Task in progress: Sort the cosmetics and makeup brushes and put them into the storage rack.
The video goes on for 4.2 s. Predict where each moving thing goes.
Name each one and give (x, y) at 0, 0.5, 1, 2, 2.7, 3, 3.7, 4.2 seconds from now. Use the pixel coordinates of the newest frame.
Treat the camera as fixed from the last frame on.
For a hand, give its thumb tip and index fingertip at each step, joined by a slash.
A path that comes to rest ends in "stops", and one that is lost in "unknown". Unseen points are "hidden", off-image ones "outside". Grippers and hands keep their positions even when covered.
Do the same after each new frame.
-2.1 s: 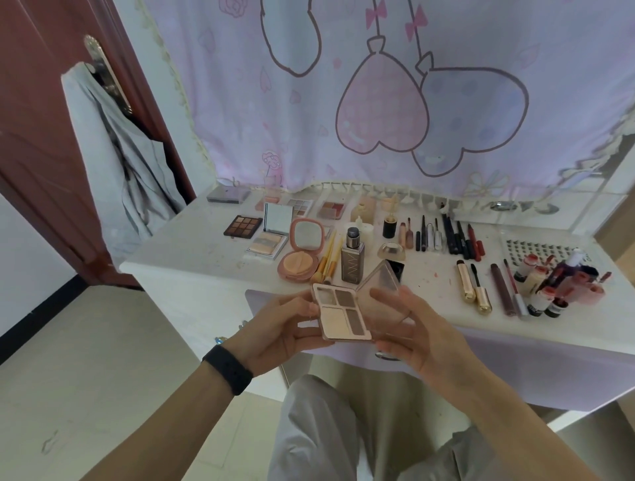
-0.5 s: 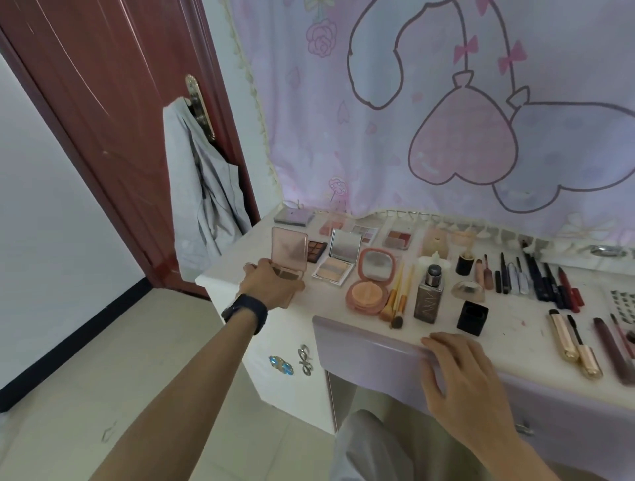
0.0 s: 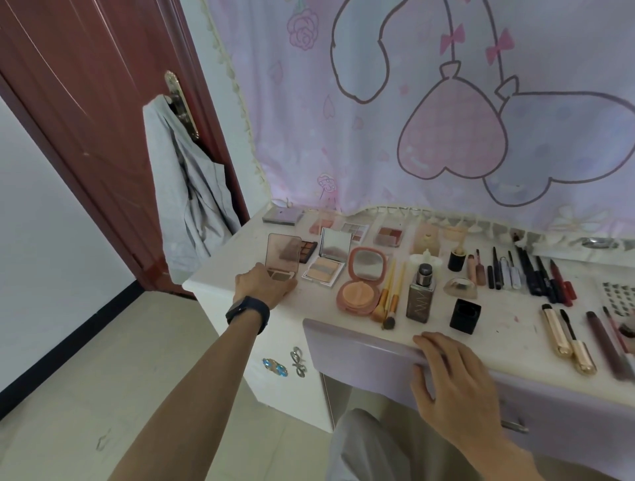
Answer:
silver mirrored powder compact: (283, 215) (283, 215) (283, 215) (256, 234) (242, 245) (209, 250) (369, 318) (438, 369)
left hand: (295, 276)/(269, 278) (295, 276)/(262, 262) (251, 255)/(243, 240) (245, 244)/(245, 240) (254, 254)/(231, 247) (219, 254)/(195, 250) (379, 348)/(351, 264) (470, 426)/(442, 314)
right hand: (419, 367)/(422, 343) (421, 367)/(420, 339) (297, 338)/(297, 305) (299, 322)/(298, 299) (305, 329)/(298, 300) (306, 331)/(299, 301) (386, 332)/(373, 328) (446, 376)/(422, 368)

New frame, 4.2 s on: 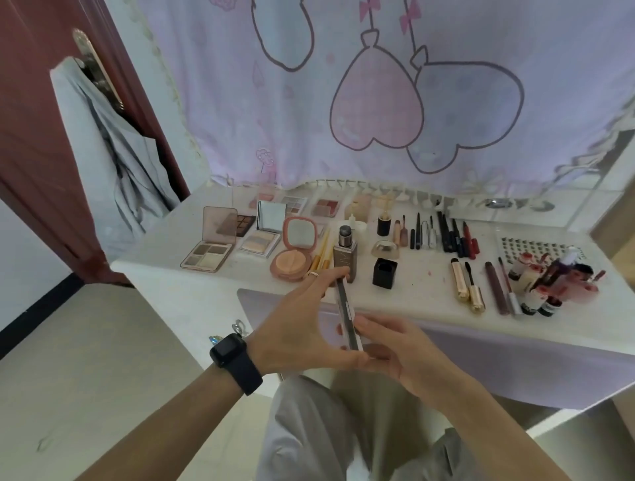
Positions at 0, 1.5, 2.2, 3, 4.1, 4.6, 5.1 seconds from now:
silver mirrored powder compact: (347, 315) (353, 305) (303, 322) (158, 255) (154, 238) stops
left hand: (369, 359)/(353, 267) (346, 301)/(356, 292) (306, 352)/(290, 276) (185, 281)/(155, 252) (171, 257)/(132, 246) (168, 254)/(132, 243) (168, 260)/(127, 244)
right hand: (353, 320)/(339, 319) (379, 298)/(361, 324) (333, 297)/(318, 316) (229, 300)/(229, 279) (237, 293)/(229, 274) (248, 309)/(232, 280) (244, 316)/(229, 287)

